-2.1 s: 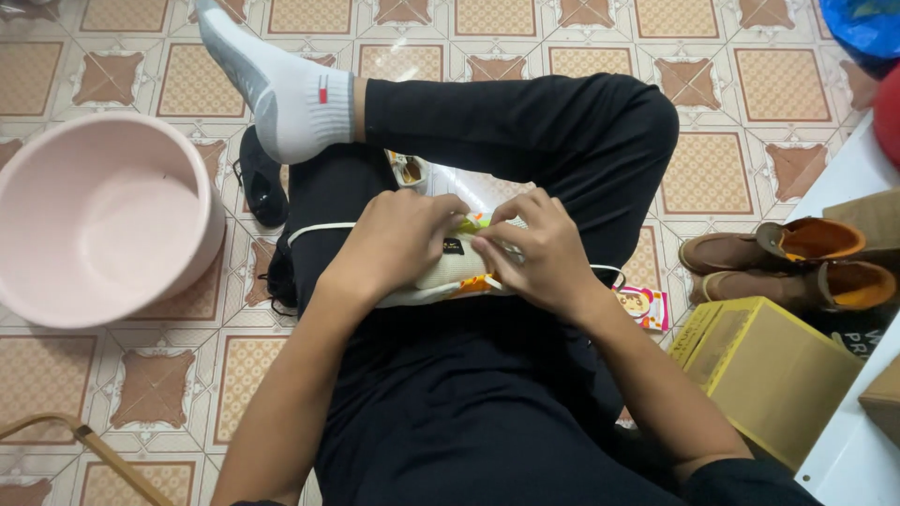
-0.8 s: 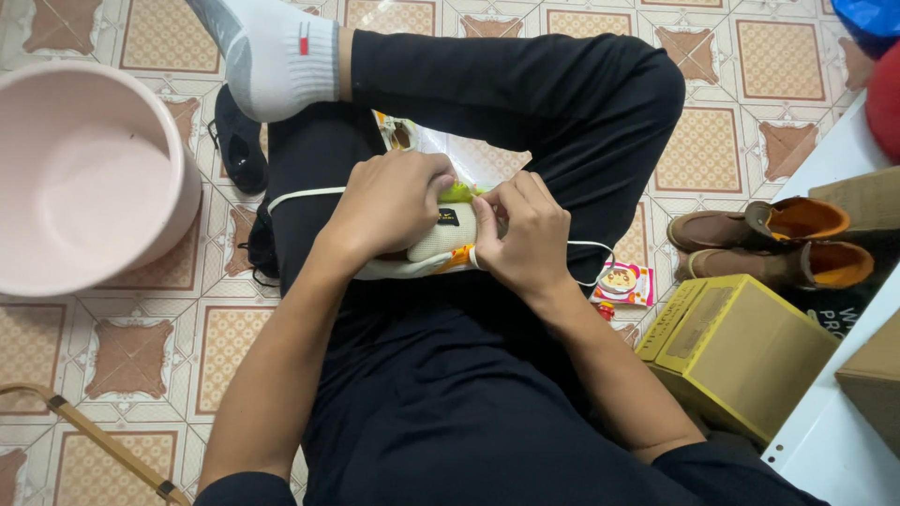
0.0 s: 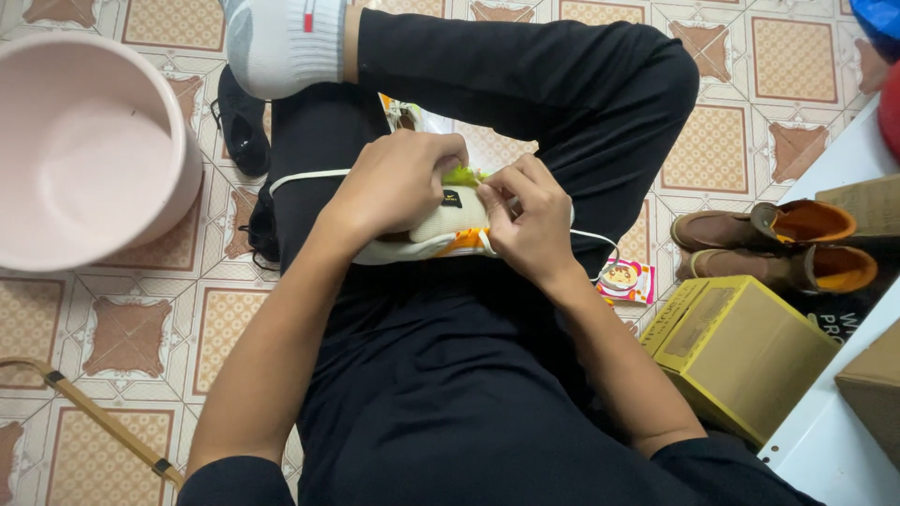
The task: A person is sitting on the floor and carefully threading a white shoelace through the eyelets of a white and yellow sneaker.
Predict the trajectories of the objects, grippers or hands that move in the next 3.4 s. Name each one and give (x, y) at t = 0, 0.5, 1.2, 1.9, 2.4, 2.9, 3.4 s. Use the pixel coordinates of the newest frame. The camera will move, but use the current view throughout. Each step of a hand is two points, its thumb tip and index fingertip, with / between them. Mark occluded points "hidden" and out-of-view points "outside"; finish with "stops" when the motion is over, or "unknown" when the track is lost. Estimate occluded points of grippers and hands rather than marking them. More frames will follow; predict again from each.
left hand: (444, 158)/(463, 159) (443, 157)/(462, 159) (440, 160)/(463, 160) (443, 168)/(451, 145) (445, 171)/(452, 166) (438, 170)/(452, 167) (445, 178)/(467, 164)
right hand: (481, 183)/(486, 194) (480, 181)/(487, 193) (476, 180)/(483, 192) (467, 174)/(479, 178) (465, 166)/(480, 171) (478, 181)/(485, 174) (478, 183)/(487, 178)

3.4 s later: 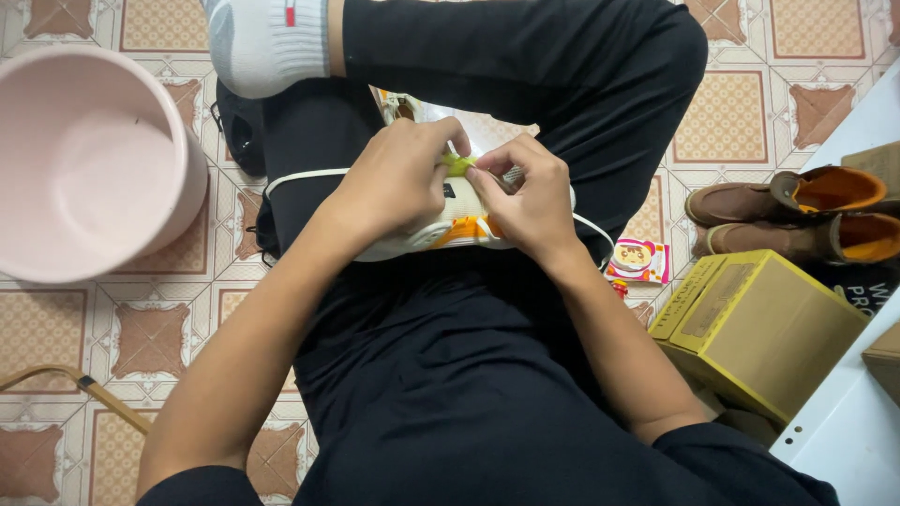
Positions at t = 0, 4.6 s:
white shoelace: (468, 169) (385, 190)
left hand: (434, 172)/(455, 155) outside

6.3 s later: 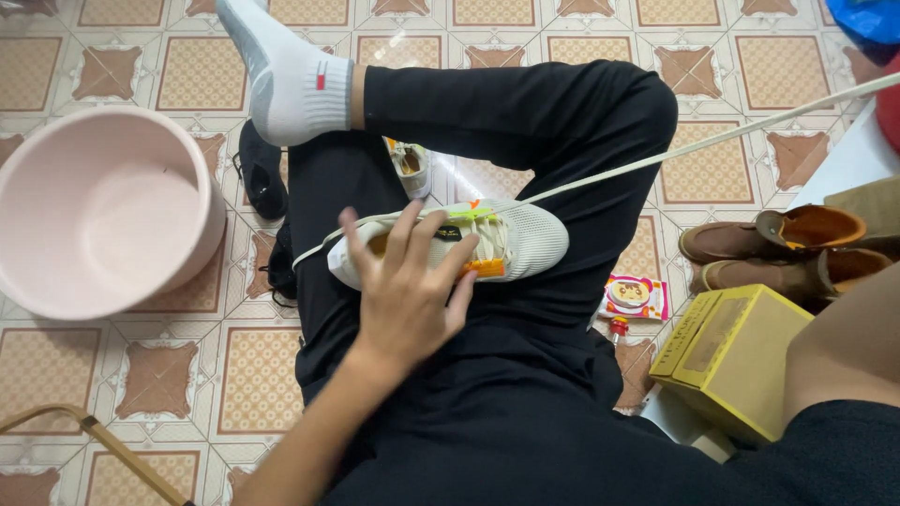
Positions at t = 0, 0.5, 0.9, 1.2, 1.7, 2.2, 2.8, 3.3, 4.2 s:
left hand: (471, 269)/(470, 244) (468, 272)/(459, 263) (468, 272)/(463, 263) (467, 269)/(462, 264) (466, 270)/(461, 265) (468, 270)/(461, 264) (466, 270)/(458, 266) stops

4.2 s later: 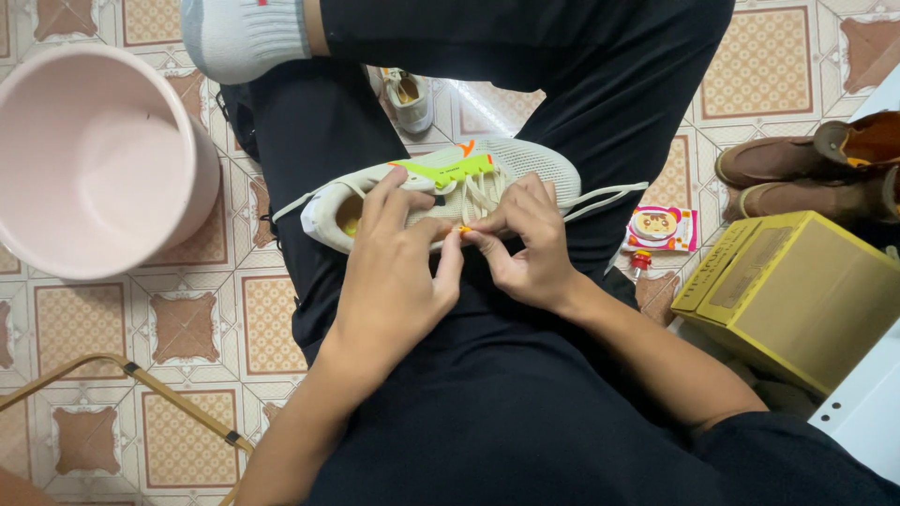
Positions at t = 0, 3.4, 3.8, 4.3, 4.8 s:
left hand: (453, 236)/(446, 227) outside/(30, 343) (385, 254)/(382, 229) (452, 223)/(440, 187) (451, 220)/(440, 196)
right hand: (460, 227)/(468, 225) (474, 230)/(485, 198) (475, 230)/(485, 200) stops

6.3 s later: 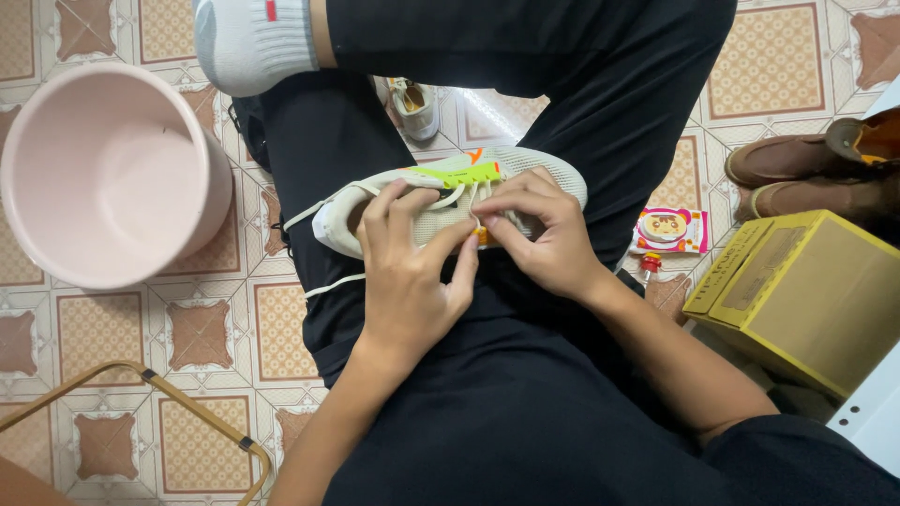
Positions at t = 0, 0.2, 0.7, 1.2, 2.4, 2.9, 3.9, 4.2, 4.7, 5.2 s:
left hand: (473, 232)/(471, 222) (457, 242)/(453, 231) (442, 245)/(442, 240) (438, 248)/(441, 246) (381, 261)/(378, 272) (375, 264)/(372, 276) (375, 274)/(373, 285) (377, 278)/(378, 288) (395, 264)/(391, 271) (420, 230)/(410, 214)
right hand: (483, 214)/(473, 207) (483, 217)/(469, 212) (492, 218)/(486, 218) (498, 220)/(488, 222) (488, 209)/(483, 204) (476, 225)/(478, 217) (482, 228)/(473, 227) (486, 221)/(485, 232) (501, 215)/(497, 230) (485, 223)/(477, 213)

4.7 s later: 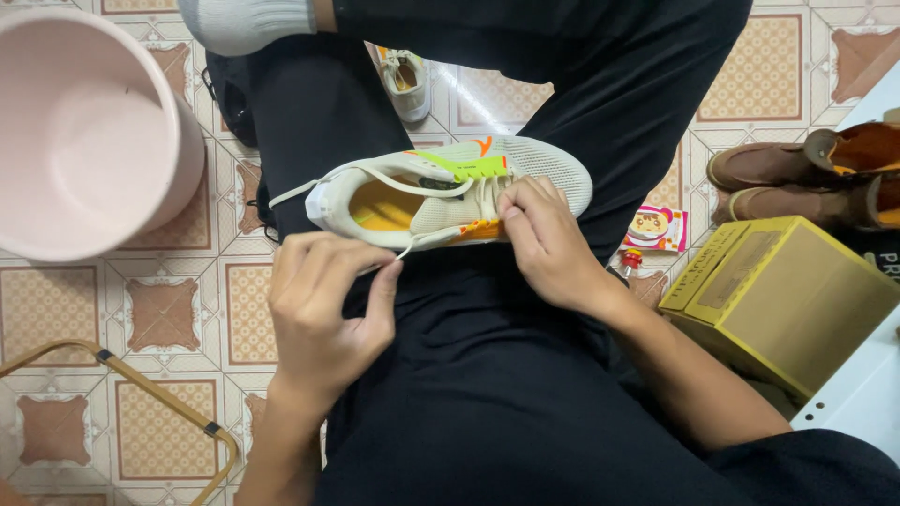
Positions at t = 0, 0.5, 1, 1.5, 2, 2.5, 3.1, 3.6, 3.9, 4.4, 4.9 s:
left hand: (398, 253)/(394, 261) (426, 218)/(417, 200) (439, 208)/(433, 182) (438, 206)/(433, 189) (432, 202)/(430, 190) (439, 194)/(436, 181) (439, 197)/(438, 182) (439, 194)/(446, 183) (430, 189)/(438, 163) (407, 196)/(421, 164) (378, 197)/(393, 172)
right hand: (508, 204)/(502, 219) (491, 212)/(482, 200) (488, 218)/(487, 222) (476, 214)/(477, 221) (493, 229)/(494, 228) (499, 224)/(503, 225) (484, 208)/(487, 201) (502, 210)/(501, 214) (507, 202)/(507, 211) (539, 167)/(532, 174) (530, 176)/(527, 177)

